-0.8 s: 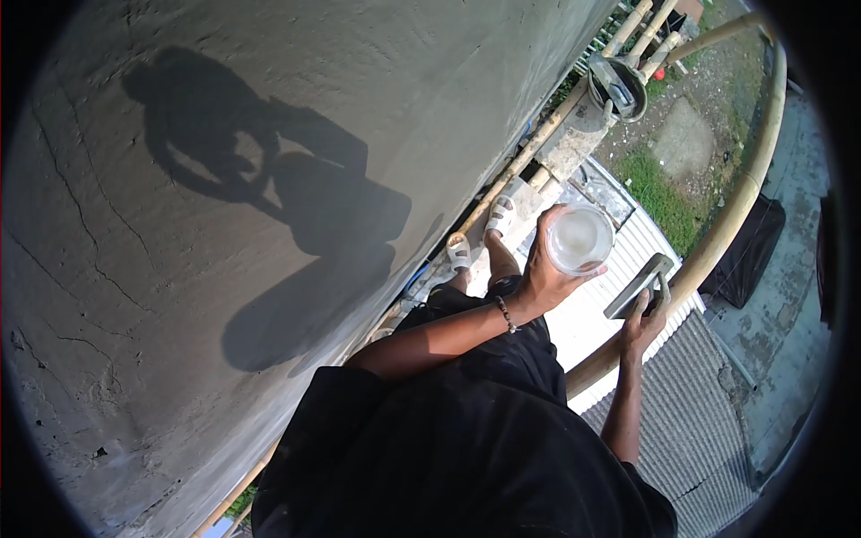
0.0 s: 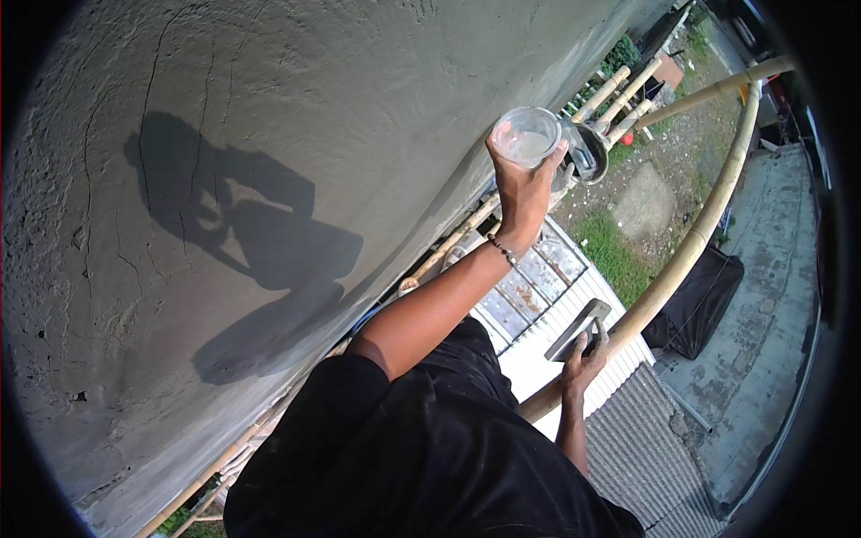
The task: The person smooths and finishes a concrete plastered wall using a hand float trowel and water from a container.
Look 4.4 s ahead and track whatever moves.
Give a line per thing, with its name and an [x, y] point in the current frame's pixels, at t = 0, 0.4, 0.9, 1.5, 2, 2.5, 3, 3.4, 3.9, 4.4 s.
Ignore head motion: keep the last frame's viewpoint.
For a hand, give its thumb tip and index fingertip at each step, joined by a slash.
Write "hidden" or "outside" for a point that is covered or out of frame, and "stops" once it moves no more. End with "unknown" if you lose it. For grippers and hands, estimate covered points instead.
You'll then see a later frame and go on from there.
clear plastic cup: [527, 140] [538, 129] [550, 122] [554, 125] [553, 152] [427, 326] [441, 335] [452, 319] [458, 312] [470, 312]
hand float trowel: [577, 330] [577, 330] [577, 329] [576, 329] [589, 302] [556, 140] [522, 94] [494, 161] [513, 88] [503, 172]
left hand: [565, 145]/[513, 125] [581, 137]/[526, 110] [586, 109]/[544, 88] [575, 93]/[547, 83] [590, 182]/[541, 123] [458, 357]/[418, 285] [465, 370]/[433, 300] [477, 356]/[442, 285] [482, 350]/[447, 273] [493, 344]/[457, 271]
right hand: [585, 333]/[597, 320] [584, 333]/[597, 319] [584, 332]/[595, 320] [585, 332]/[597, 319] [590, 307]/[605, 292] [561, 162]/[567, 138] [557, 115]/[545, 89] [516, 178]/[500, 161] [551, 129]/[541, 96] [518, 188]/[503, 172]

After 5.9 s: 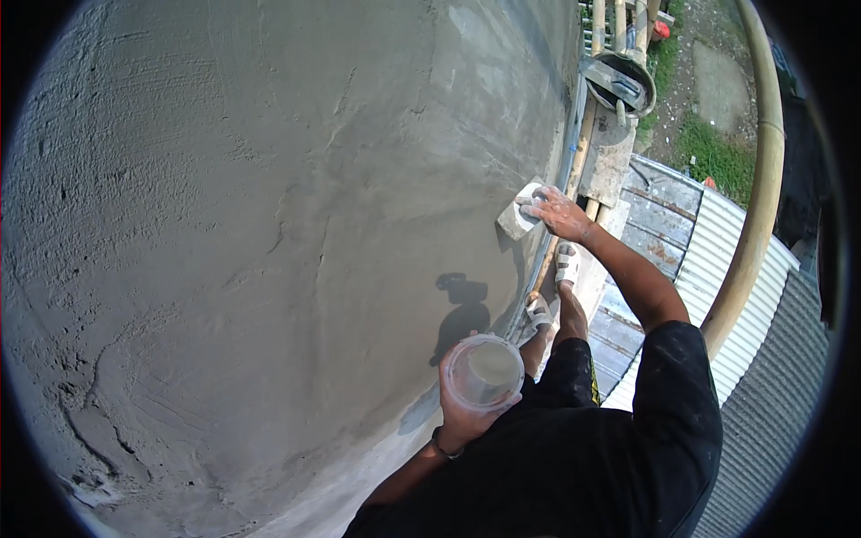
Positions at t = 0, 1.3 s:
clear plastic cup: [484, 374] [465, 364]
hand float trowel: [523, 211] [503, 193]
left hand: [519, 397]/[465, 341] [504, 383]/[445, 337]
right hand: [542, 215]/[525, 208] [508, 198]/[502, 183]

